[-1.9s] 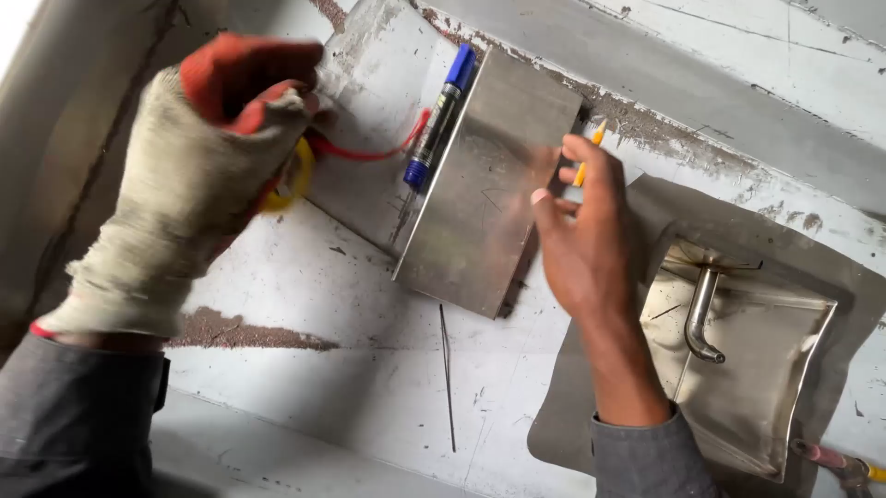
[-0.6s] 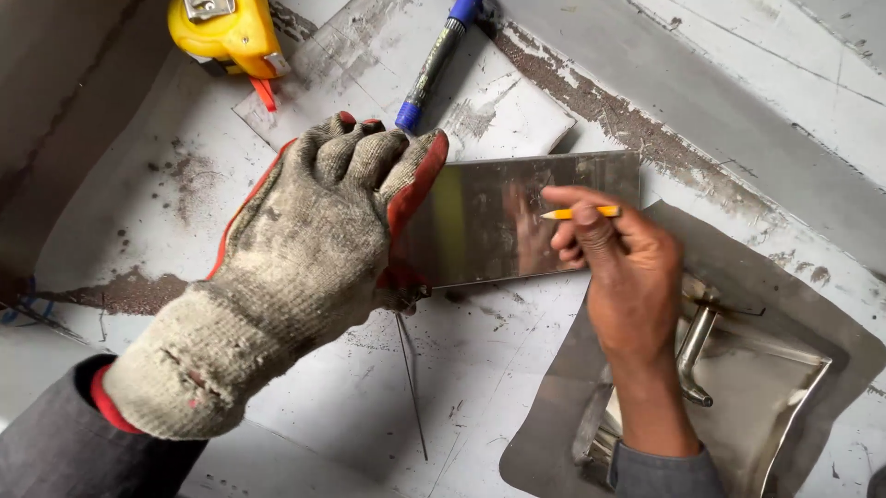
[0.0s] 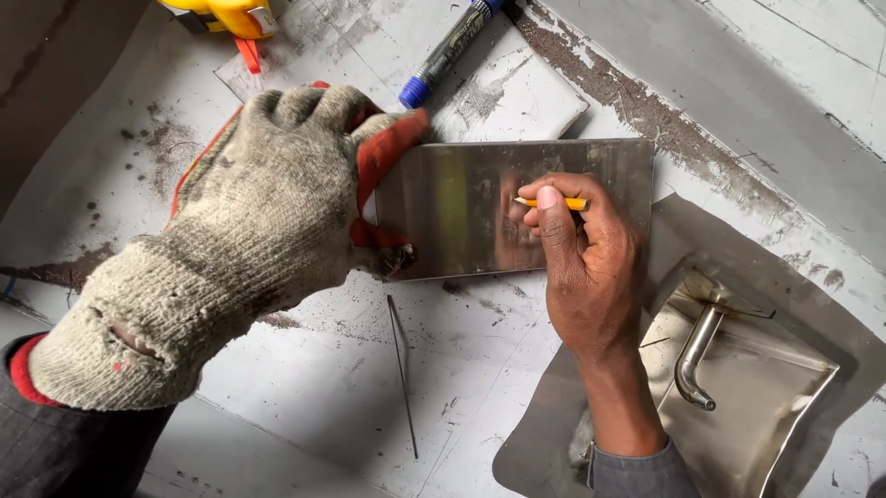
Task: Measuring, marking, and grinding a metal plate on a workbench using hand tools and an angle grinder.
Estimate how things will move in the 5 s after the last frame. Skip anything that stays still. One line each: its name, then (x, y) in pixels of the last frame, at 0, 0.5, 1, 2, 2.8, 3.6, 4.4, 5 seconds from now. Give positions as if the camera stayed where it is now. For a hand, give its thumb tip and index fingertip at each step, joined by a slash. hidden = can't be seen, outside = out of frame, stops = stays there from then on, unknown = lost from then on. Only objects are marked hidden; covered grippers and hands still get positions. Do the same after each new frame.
short yellow pencil: (554, 203) (547, 203) (546, 206) (547, 213) (548, 206) (544, 210) (544, 206) (645, 207)
left hand: (411, 248)/(413, 114) (406, 235)/(405, 120) (401, 233)/(402, 119) (404, 236)/(404, 125) (404, 236)/(401, 124) (401, 232)/(402, 130) (406, 236)/(399, 126) (399, 227)/(401, 127)
right hand: (549, 193)/(528, 196) (546, 193)/(521, 197) (541, 194)/(522, 204) (540, 199)/(519, 213) (544, 196)/(519, 200) (536, 199)/(514, 202) (537, 194)/(516, 197) (629, 190)/(598, 183)

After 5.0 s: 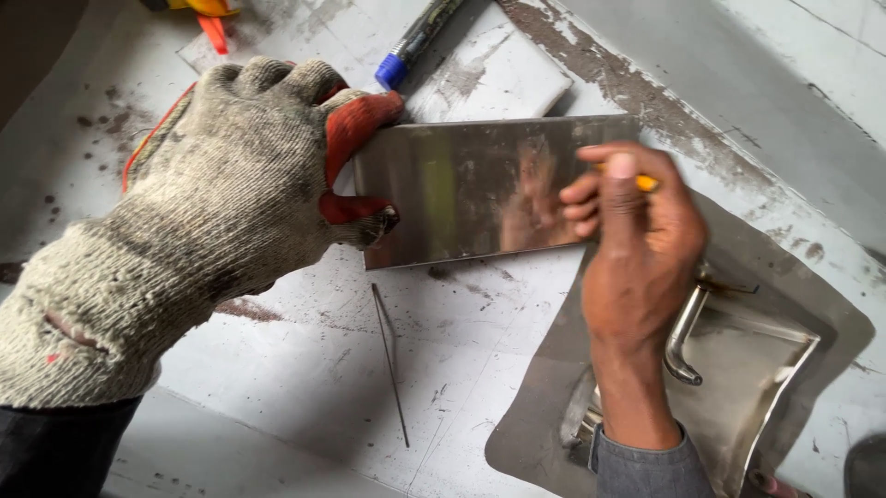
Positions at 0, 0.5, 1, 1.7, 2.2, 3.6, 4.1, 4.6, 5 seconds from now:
rectangular steel plate: (498, 190) (478, 164) (475, 150) stops
short yellow pencil: (634, 180) (612, 188) (532, 182) (508, 185) (507, 185) (508, 183) (507, 179) (510, 181) (507, 173)
left hand: (384, 210)/(382, 106) (402, 226)/(340, 264) (403, 194)/(421, 184) (408, 228)/(346, 252) (403, 223)/(347, 260) (405, 223)/(354, 256) (401, 222)/(357, 256) (408, 221)/(374, 255) (403, 221)/(362, 249)
right hand: (619, 162)/(587, 158) (609, 179)/(570, 151) (520, 163)/(489, 173) (499, 163)/(479, 182) (499, 163)/(476, 183) (494, 158)/(475, 177) (490, 157)/(476, 170) (481, 172)/(484, 163) (495, 165)/(474, 162)

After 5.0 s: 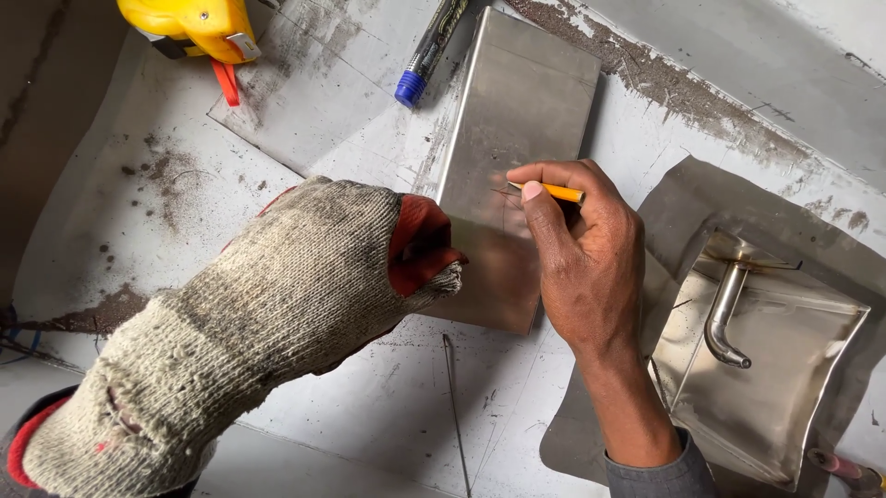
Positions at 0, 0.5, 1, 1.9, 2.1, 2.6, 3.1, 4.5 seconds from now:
short yellow pencil: (548, 191) (551, 198) (552, 203) (550, 208) (550, 208) (551, 213) (557, 189) (552, 198)
right hand: (537, 184)/(513, 182) (535, 189)/(507, 193) (532, 205)/(505, 204) (526, 210)/(500, 214) (529, 211)/(499, 212) (528, 220)/(501, 224) (541, 184)/(527, 167) (536, 199)/(514, 196)

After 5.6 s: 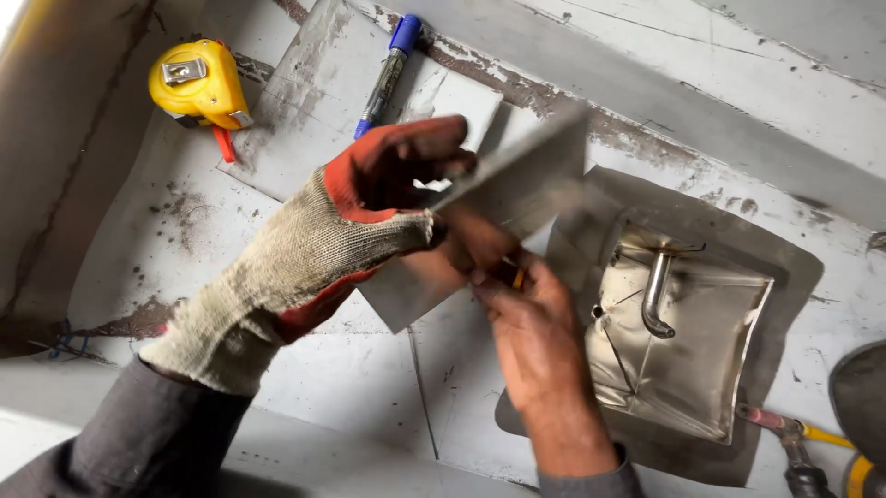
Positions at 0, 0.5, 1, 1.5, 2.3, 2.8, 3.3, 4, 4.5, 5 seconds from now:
rectangular steel plate: (485, 214) (478, 241) (488, 242) (491, 251) (506, 246) stops
short yellow pencil: (518, 277) (513, 326) (597, 427) outside outside outside outside outside hidden hidden
left hand: (441, 232)/(452, 122) (449, 206)/(506, 186) (448, 248)/(465, 151) (414, 293)/(435, 198) (733, 361)/(873, 212) outside outside outside outside outside
right hand: (475, 281)/(490, 242) (488, 318)/(490, 302) (572, 433)/(543, 398) outside outside outside outside outside outside outside

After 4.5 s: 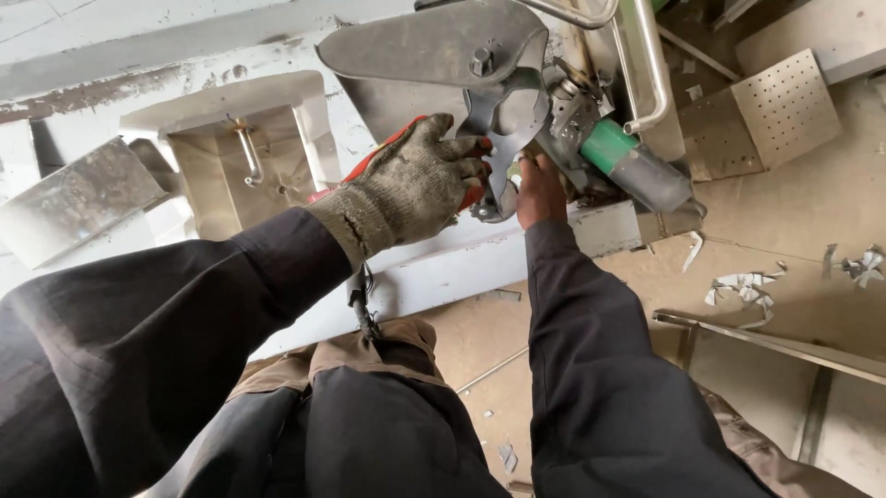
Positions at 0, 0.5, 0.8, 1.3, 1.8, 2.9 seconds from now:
rectangular steel plate: (76, 203) (76, 203) (76, 203) (76, 203) (76, 203) (69, 221)
short yellow pencil: hidden hidden hidden (133, 129) outside (60, 218)
small yellow grinding disc: hidden hidden (539, 152) (93, 144) outside (37, 233)
left hand: (454, 198)/(465, 175) (418, 226)/(426, 200) (243, 243)/(261, 216) outside/(16, 228) outside outside
right hand: (519, 177)/(521, 171) (517, 191)/(527, 167) (525, 156)/(538, 160) (122, 167)/(134, 170) outside (45, 226)/(48, 207)

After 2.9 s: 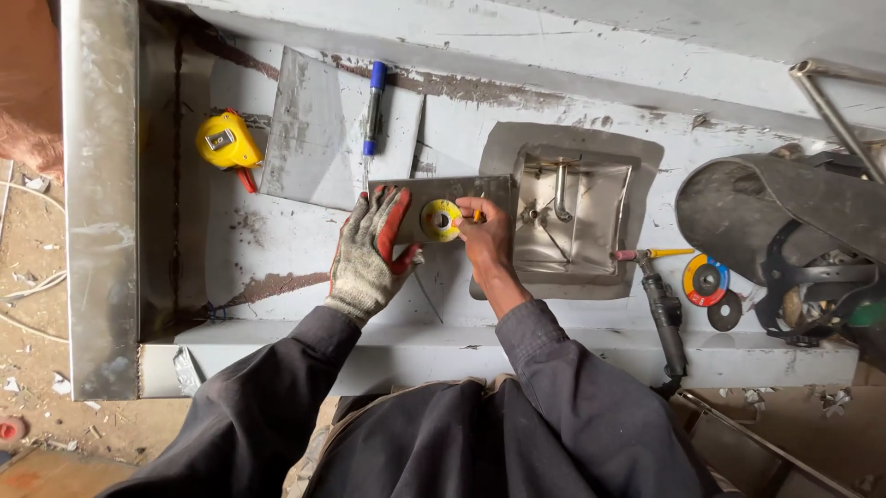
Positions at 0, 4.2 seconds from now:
short yellow pencil: (473, 216) (463, 197)

